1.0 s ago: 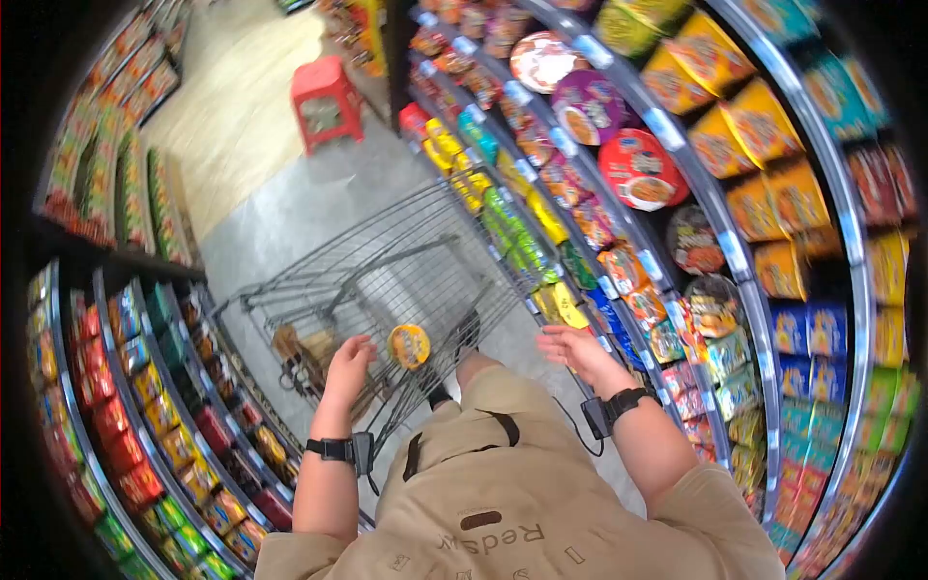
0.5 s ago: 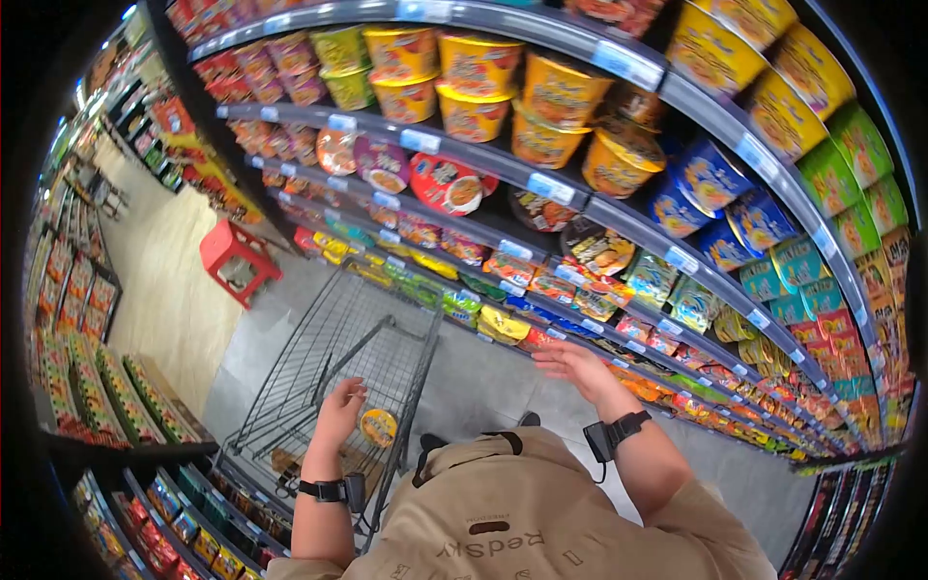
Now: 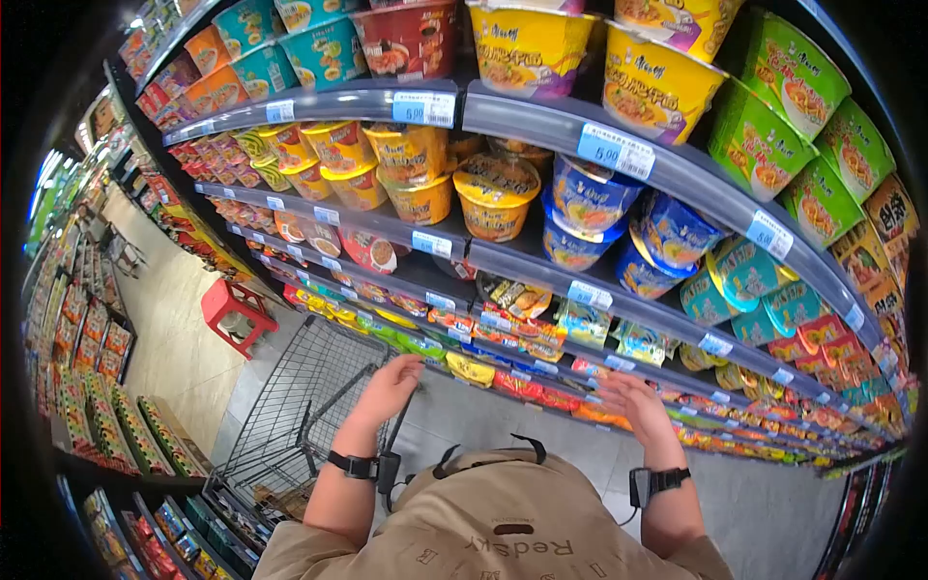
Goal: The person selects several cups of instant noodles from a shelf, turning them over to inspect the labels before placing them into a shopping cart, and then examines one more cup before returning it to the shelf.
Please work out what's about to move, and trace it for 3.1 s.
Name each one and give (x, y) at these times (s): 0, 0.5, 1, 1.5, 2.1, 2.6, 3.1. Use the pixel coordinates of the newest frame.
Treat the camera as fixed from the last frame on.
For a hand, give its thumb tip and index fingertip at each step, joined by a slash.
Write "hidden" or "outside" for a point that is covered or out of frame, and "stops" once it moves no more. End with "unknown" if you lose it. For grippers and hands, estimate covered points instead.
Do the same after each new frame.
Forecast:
left hand: (413, 377)/(419, 359) (436, 393)/(436, 376) (403, 440)/(400, 423) (476, 379)/(477, 360) (525, 224)/(525, 187) (542, 197)/(546, 172) (542, 216)/(543, 171)
right hand: (625, 388)/(611, 377) (629, 373)/(613, 372) (605, 364)/(588, 358) (679, 375)/(660, 357) (693, 356)/(679, 298) (646, 289)/(653, 216) (642, 288)/(649, 211)

